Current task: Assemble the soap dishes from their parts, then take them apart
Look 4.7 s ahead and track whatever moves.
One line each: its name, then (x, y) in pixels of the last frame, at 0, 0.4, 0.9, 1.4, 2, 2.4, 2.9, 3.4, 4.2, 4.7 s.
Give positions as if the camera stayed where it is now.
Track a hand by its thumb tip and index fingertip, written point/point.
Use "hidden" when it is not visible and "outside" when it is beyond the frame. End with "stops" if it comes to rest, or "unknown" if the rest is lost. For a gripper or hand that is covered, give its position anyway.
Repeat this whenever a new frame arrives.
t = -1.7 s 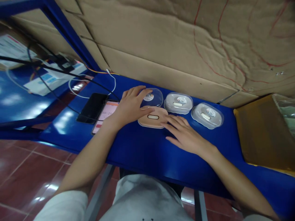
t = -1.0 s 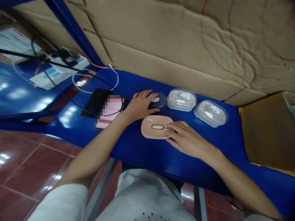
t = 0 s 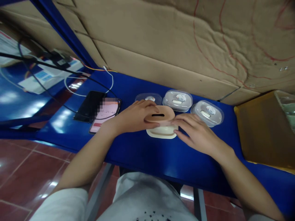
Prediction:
peach slotted soap tray: (159, 115) (155, 109) (150, 107) stops
cream soap dish base: (162, 131) (160, 128) (157, 134) (157, 133) (157, 134) (159, 134) (162, 129) (160, 131) (151, 143) (151, 143)
clear lid with sticker: (178, 99) (178, 99) (178, 99) (178, 99) (178, 99) (177, 97) (179, 102) (180, 108) (176, 100) (179, 102)
grey slotted soap tray: (177, 103) (177, 103) (177, 103) (177, 103) (177, 103) (177, 103) (178, 106) (178, 111) (178, 124) (176, 125)
left hand: (156, 124)/(160, 113) (150, 118)/(155, 110) (151, 117)/(156, 104) (143, 118)/(139, 99) (160, 108)/(158, 91) (164, 132)/(171, 112) (163, 138)/(173, 118) (161, 141)/(167, 125) (167, 138)/(171, 129) (167, 135)/(171, 124)
right hand: (176, 131)/(169, 125) (167, 143)/(162, 141) (164, 147)/(159, 145) (165, 149)/(162, 147) (169, 145)/(165, 144) (178, 110)/(174, 103) (179, 111)/(179, 96) (179, 119)/(177, 102) (176, 109)/(177, 97) (177, 141)/(170, 130)

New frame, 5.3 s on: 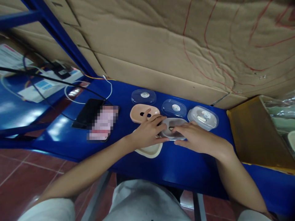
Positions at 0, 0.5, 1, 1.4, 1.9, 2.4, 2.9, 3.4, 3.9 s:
grey slotted soap tray: (173, 129) (177, 134) (176, 122) (172, 123) stops
clear lid with sticker: (204, 116) (204, 116) (204, 116) (204, 116) (200, 114) (199, 111) stops
grey slotted soap tray: (202, 120) (202, 120) (202, 120) (202, 120) (201, 119) (204, 130) (204, 130) (204, 130) (206, 138)
left hand: (169, 139)/(166, 130) (173, 145)/(168, 133) (166, 165)/(173, 155) (169, 165)/(172, 166) (172, 159)/(172, 156) (172, 159)/(169, 153) (172, 156)/(170, 149) (169, 148)/(169, 146) (170, 145)/(168, 145)
right hand: (175, 142)/(171, 136) (179, 147)/(169, 123) (178, 132)/(172, 112) (171, 135)/(165, 116) (194, 120)/(194, 101) unknown

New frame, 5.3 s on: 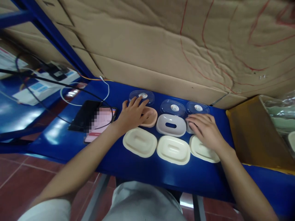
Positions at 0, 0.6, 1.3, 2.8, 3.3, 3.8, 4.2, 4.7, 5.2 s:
clear lid with sticker: (142, 96) (142, 96) (142, 96) (151, 100) (152, 98) (147, 116) (147, 115) (145, 115) (147, 112)
grey slotted soap tray: (196, 125) (203, 128) stops
left hand: (150, 112)/(148, 101) (151, 114)/(152, 106) (150, 110)/(149, 104) (154, 105)/(155, 97) (154, 105)/(157, 92) (149, 125)/(150, 110) (149, 124)/(150, 109) (146, 133)/(150, 118) (147, 123)/(153, 106)
right hand: (191, 124)/(186, 121) (180, 120)/(179, 108) (183, 116)/(184, 106) (190, 137)/(186, 134) (188, 137)/(184, 135) stops

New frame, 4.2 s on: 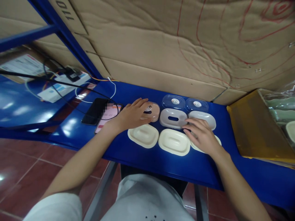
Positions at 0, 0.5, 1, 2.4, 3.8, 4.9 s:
clear lid with sticker: (149, 109) (147, 109) (149, 108) (149, 108) (146, 130) (142, 98)
peach slotted soap tray: (148, 114) (148, 114) (149, 113) (149, 112) (147, 134) (142, 103)
left hand: (151, 119)/(152, 105) (148, 126)/(151, 112) (149, 118)/(155, 102) (149, 120)/(154, 103) (139, 141)/(152, 127) (168, 128)/(173, 111)

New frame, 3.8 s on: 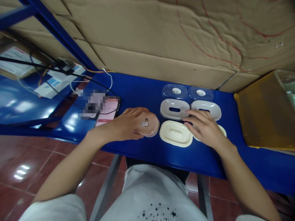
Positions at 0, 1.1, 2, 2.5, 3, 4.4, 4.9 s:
clear lid with sticker: (146, 122) (140, 89) stops
peach slotted soap tray: (147, 126) (140, 94) stops
clear lid with sticker: (175, 92) (175, 92) (175, 92) (175, 92) (175, 93) (176, 116) (175, 121)
grey slotted soap tray: (175, 109) (175, 110) (176, 133) (173, 127) stops
left hand: (140, 133)/(153, 119) (169, 120)/(174, 102) (170, 145)/(181, 124) (166, 137)/(173, 120) (171, 104)/(175, 86) (172, 127)/(178, 107) (170, 133)/(175, 114)
right hand: (187, 124)/(183, 121) (186, 124)/(181, 119) (186, 147)/(179, 124) (182, 138)/(175, 122) (183, 108)/(182, 94) (180, 128)/(180, 113) (180, 134)/(177, 117)

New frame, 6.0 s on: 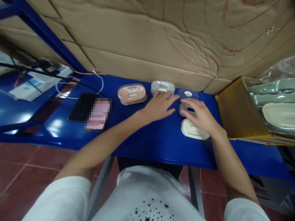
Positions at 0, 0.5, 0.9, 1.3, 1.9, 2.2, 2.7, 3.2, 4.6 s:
grey slotted soap tray: (189, 110) (189, 110) (189, 110) (195, 108) (180, 109) (165, 121) (160, 125) (160, 124) (163, 112)
cream soap dish base: (195, 130) (192, 127) (162, 124) (162, 128) (162, 128) (162, 128) hidden hidden hidden
left hand: (174, 108)/(179, 97) (184, 134)/(191, 121) (154, 133)/(158, 117) (185, 120)/(189, 103) (168, 116)/(175, 102) (154, 128)/(160, 114) (155, 136)/(159, 119) (154, 134)/(159, 120) (158, 125)/(164, 111)
right hand: (183, 112)/(179, 101) (195, 138)/(197, 122) (172, 135)/(168, 119) (197, 116)/(202, 100) (181, 120)/(185, 103) (169, 131)/(170, 113) (164, 137)/(166, 118) (163, 137)/(164, 118) (166, 126)/(166, 107)

